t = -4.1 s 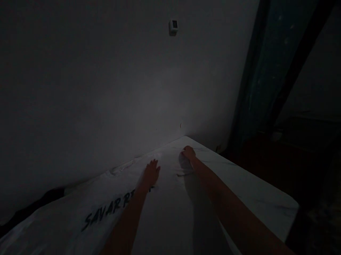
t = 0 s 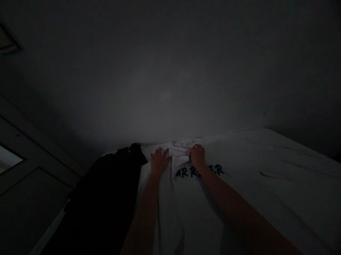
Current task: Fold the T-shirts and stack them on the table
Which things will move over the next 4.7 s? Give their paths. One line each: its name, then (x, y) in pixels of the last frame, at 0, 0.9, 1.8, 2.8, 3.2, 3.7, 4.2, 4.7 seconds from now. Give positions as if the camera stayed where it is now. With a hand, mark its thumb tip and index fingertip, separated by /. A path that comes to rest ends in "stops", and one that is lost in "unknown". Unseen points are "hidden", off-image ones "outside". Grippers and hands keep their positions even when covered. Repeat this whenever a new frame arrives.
white T-shirt with dark lettering: (202, 202) (206, 204) (219, 237) outside outside outside (239, 248) (235, 226)
left hand: (170, 157)/(167, 149) (170, 157)/(167, 149) (176, 204)/(174, 186) outside outside outside outside (215, 220)/(219, 210)
right hand: (189, 153)/(186, 154) (177, 159)/(180, 157) (177, 200)/(174, 181) outside outside outside outside (258, 180)/(252, 174)

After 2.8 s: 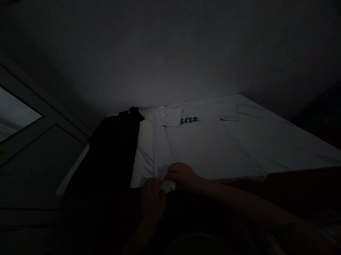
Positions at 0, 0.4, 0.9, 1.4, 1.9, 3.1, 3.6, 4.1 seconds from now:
white T-shirt with dark lettering: (194, 145) (194, 144) (194, 143) (194, 143) (195, 137) (193, 133) (187, 142) (183, 135)
left hand: (157, 190)/(161, 182) (153, 197)/(159, 192) (156, 199)/(160, 200) (164, 179)/(167, 160) (184, 134)/(188, 133) unknown
right hand: (169, 181)/(165, 179) (173, 186)/(169, 186) (178, 192)/(174, 193) (175, 197)/(163, 176) (216, 119)/(214, 118) (216, 121)/(213, 118) (196, 127)/(193, 126) (189, 111)/(187, 109)

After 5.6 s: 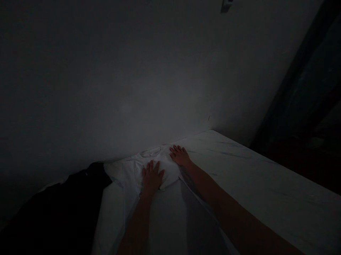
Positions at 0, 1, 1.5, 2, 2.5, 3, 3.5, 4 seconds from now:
white T-shirt with dark lettering: (168, 205) (178, 243) outside (188, 253) outside outside outside (165, 216)
left hand: (161, 171)/(158, 162) (230, 235)/(233, 228) outside outside outside unknown
right hand: (170, 154)/(170, 148) outside/(251, 236) outside outside/(218, 254) outside outside (201, 175)/(201, 178) (177, 160)/(179, 161)

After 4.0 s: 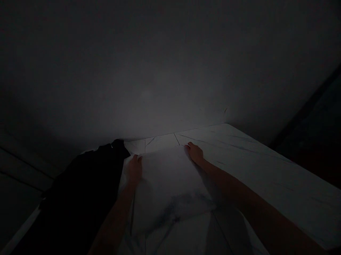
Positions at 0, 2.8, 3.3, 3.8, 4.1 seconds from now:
white T-shirt with dark lettering: (170, 184) hidden hidden (234, 142) (234, 142)
black T-shirt with white neck label: (83, 198) (83, 198) (83, 198) (67, 224) (63, 226)
left hand: (140, 158)/(138, 158) (153, 155)/(153, 150) (105, 161)/(108, 161) (102, 163)/(105, 163) (86, 154)/(89, 154)

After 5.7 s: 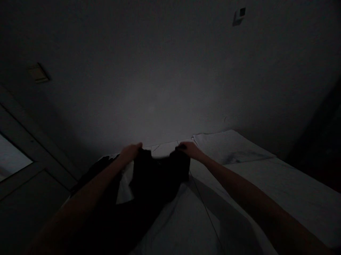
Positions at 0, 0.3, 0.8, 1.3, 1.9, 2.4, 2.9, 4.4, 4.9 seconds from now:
black T-shirt with white neck label: (152, 191) hidden (159, 155) (151, 155) (151, 153) (151, 157) (128, 145) (130, 180) (162, 168)
left hand: (139, 151)/(141, 151) (105, 110)/(106, 105) (139, 152)/(141, 150) (137, 152)/(138, 149) (136, 149)/(136, 152) (135, 150)/(135, 152) (117, 134)/(118, 135) (113, 112)/(106, 112) (142, 148)/(142, 148)
right hand: (176, 149)/(177, 149) (200, 99)/(200, 96) (199, 138)/(196, 137) (191, 144)/(188, 142) (187, 138)/(190, 141) (187, 141)/(186, 142) (184, 133)/(186, 134) (186, 101)/(187, 101) (179, 139)/(179, 139)

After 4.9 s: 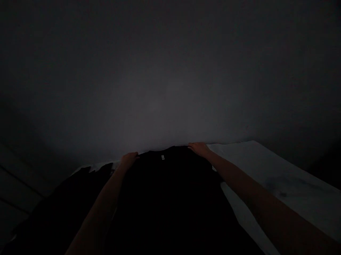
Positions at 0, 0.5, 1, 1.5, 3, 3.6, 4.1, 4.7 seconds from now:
black T-shirt with white neck label: (170, 205) (173, 212) (173, 212) (175, 212) outside outside outside (175, 215)
left hand: (137, 157)/(137, 157) (140, 160)/(141, 156) (147, 170)/(146, 164) (149, 169)/(148, 163) outside outside (152, 219)/(151, 202) (150, 169)/(144, 164)
right hand: (189, 148)/(188, 148) (195, 154)/(201, 155) (209, 153)/(210, 154) (210, 153)/(210, 154) outside outside (220, 210)/(212, 193) (187, 158)/(189, 151)

